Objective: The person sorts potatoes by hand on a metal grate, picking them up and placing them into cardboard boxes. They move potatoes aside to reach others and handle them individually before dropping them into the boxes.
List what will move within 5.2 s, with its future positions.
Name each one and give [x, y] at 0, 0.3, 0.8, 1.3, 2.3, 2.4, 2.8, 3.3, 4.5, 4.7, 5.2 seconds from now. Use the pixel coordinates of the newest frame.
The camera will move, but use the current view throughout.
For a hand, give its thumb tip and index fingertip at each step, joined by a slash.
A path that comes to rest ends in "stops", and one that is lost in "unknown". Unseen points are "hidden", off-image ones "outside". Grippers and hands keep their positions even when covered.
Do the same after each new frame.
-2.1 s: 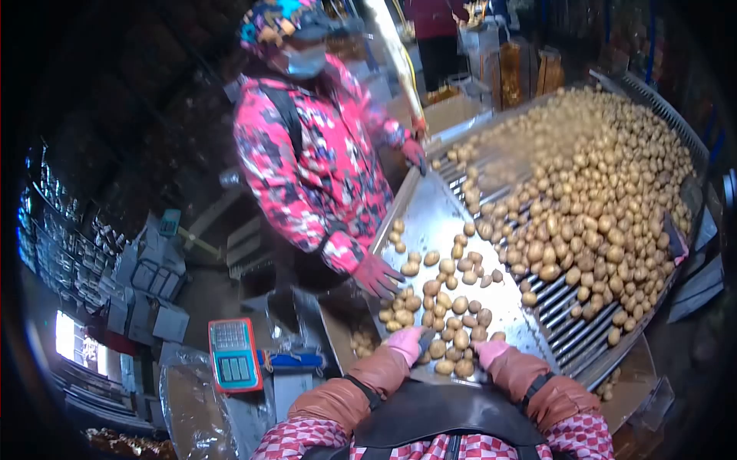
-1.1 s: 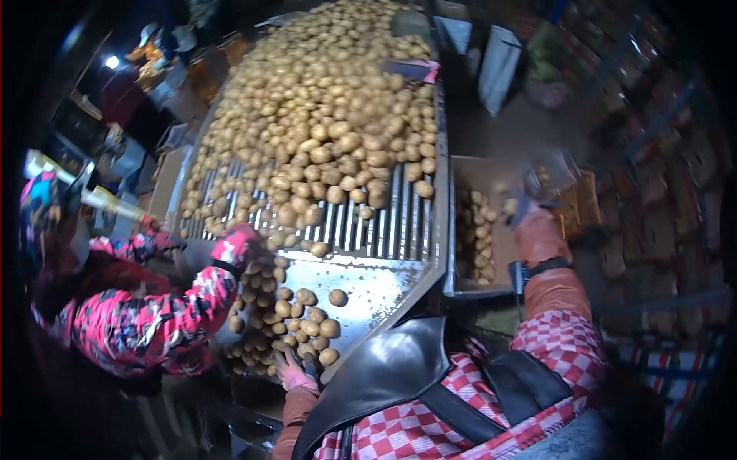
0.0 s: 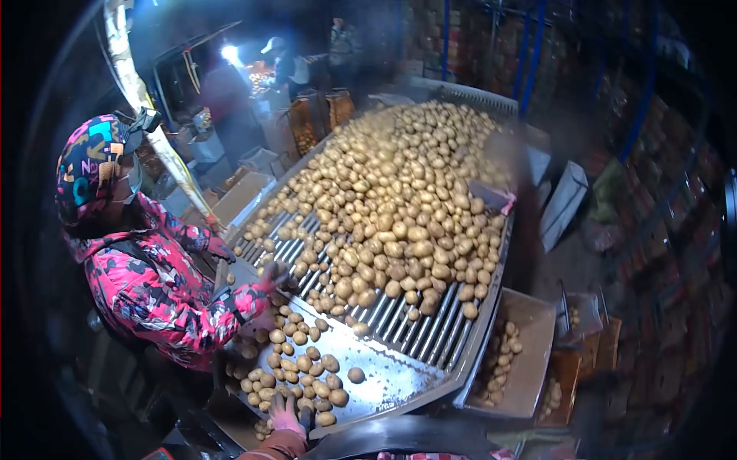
right hand: [548, 427]/[543, 429] [575, 406]/[570, 406] [496, 345]/[485, 346] [455, 348]/[452, 344] [457, 345]/[454, 342] [458, 344]/[454, 342] [458, 345]/[454, 343] [459, 345]/[455, 342] [458, 346]/[456, 340] [459, 344]/[457, 339] [465, 343]/[465, 337]

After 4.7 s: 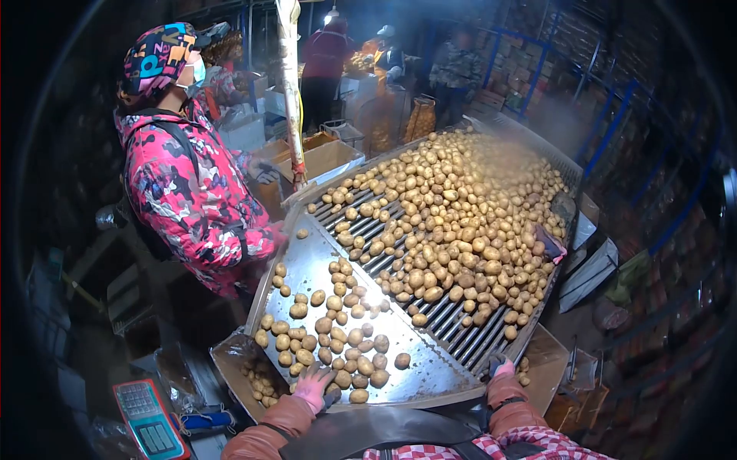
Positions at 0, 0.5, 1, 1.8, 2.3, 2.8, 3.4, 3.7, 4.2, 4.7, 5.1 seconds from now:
left hand: [341, 393]/[339, 373] [344, 385]/[345, 365] [387, 285]/[394, 283] [350, 338]/[352, 338] [315, 339]/[305, 321] [336, 356]/[324, 334] [342, 360]/[330, 338] [342, 358]/[329, 336] [353, 374]/[352, 347] [344, 331]/[336, 307] [335, 361]/[322, 336]
right hand: [494, 357]/[493, 353] [501, 358]/[500, 353] [506, 193]/[506, 193] [411, 275]/[419, 251] [406, 312]/[413, 289] [375, 354]/[369, 332] [386, 353]/[377, 339] [389, 352]/[381, 338] [413, 356]/[417, 337] [406, 365]/[411, 353] [409, 362]/[410, 353]

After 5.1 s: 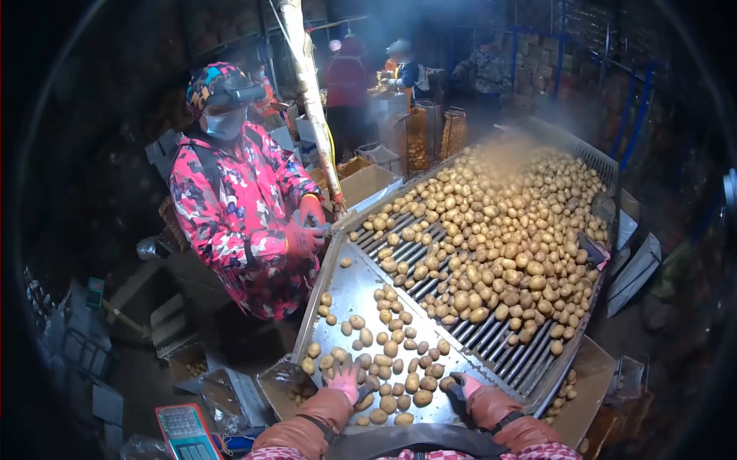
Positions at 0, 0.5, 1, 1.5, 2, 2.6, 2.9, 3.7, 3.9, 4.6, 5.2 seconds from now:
pale yellow potato: hidden hidden hidden hidden hidden hidden hidden [439, 332] [444, 334] [463, 365] [461, 383]
left hand: [376, 384]/[364, 361] [377, 406]/[372, 382] [365, 400]/[363, 375] [391, 410]/[390, 381] [380, 410]/[383, 386] [357, 348]/[367, 334] [385, 309]/[390, 301] [406, 335]/[409, 319] [396, 381]/[407, 365] [353, 372]/[353, 352] [379, 344]/[374, 334]
right hand: [452, 385]/[454, 376] [452, 384]/[452, 379] [447, 380]/[447, 380] [438, 390]/[439, 392] [423, 379]/[423, 364] [415, 389]/[406, 379] [435, 373]/[430, 362] [445, 328]/[438, 326] [449, 335]/[445, 324] [468, 347]/[459, 351] [464, 361]/[453, 371]

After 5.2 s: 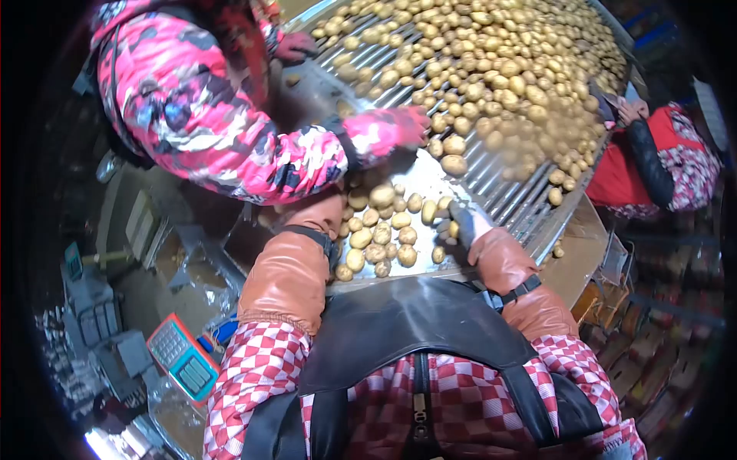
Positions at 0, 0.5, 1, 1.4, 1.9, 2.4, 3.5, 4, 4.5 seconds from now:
large tan potato: hidden hidden hidden [489, 193] [490, 208] [496, 216] [593, 314] hidden hidden
large tan potato: hidden hidden hidden [493, 213] [490, 232] [498, 243] hidden hidden hidden
oval tan potato: hidden hidden [454, 203] [454, 203] [454, 203] [454, 203] [454, 203] [454, 203] [557, 250]
left hand: [351, 182]/[343, 168] [361, 203]/[373, 207] [409, 212]/[404, 189] [419, 204]/[416, 210] [436, 216]/[431, 204] [408, 255]/[414, 226] [355, 248]/[357, 230] [361, 261]/[365, 245] [361, 268]/[363, 251]
right hand: [456, 202]/[444, 213] [467, 158]/[462, 141] [463, 169]/[460, 152] [507, 194]/[494, 183] [503, 200]/[482, 201] [500, 230]/[499, 209] [594, 312]/[598, 307] [471, 205]/[473, 198] [553, 261]/[543, 249]

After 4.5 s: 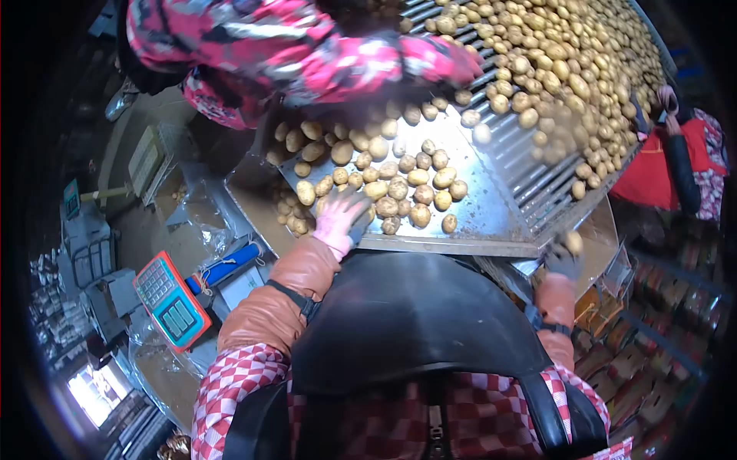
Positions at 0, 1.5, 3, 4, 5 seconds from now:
round yellow potato: hidden hidden hidden [404, 189] [426, 198]
left hand: [372, 220]/[376, 202] [341, 134]/[341, 126] [362, 143]/[358, 130] [293, 209]/[285, 203] [381, 211]/[379, 196]
right hand: [566, 253]/[558, 238] [437, 158]/[428, 152] [476, 201]/[475, 196] [408, 189]/[402, 179] [435, 180]/[403, 190]

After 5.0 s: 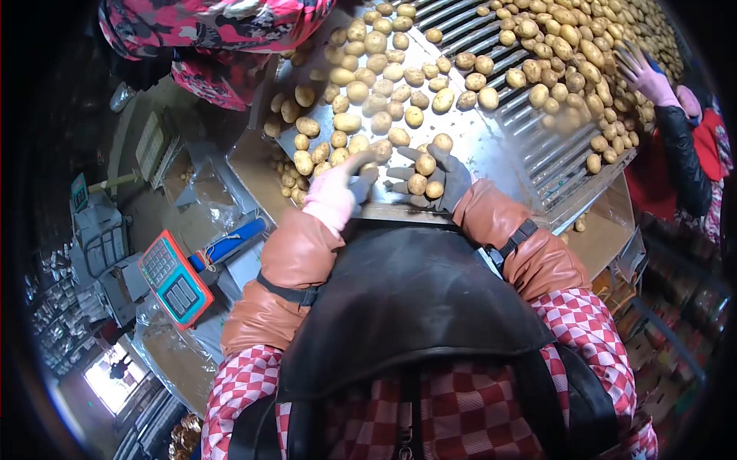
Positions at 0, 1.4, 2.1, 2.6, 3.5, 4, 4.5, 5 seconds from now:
large brown potato: hidden hidden [483, 116] [455, 110] hidden hidden hidden hidden
left hand: [375, 177]/[374, 163] [364, 100]/[359, 78] [312, 184]/[310, 175] [348, 178]/[349, 152] [390, 91]/[394, 57] [366, 150]/[364, 114] [381, 159]/[374, 125] [376, 175]/[386, 148]
right hand: [435, 145]/[400, 155] [552, 327]/[544, 320] [421, 185]/[408, 184] [464, 85]/[448, 96] [495, 69]/[487, 47] [430, 131]/[409, 112] [474, 127]/[459, 100] [487, 127]/[470, 123]

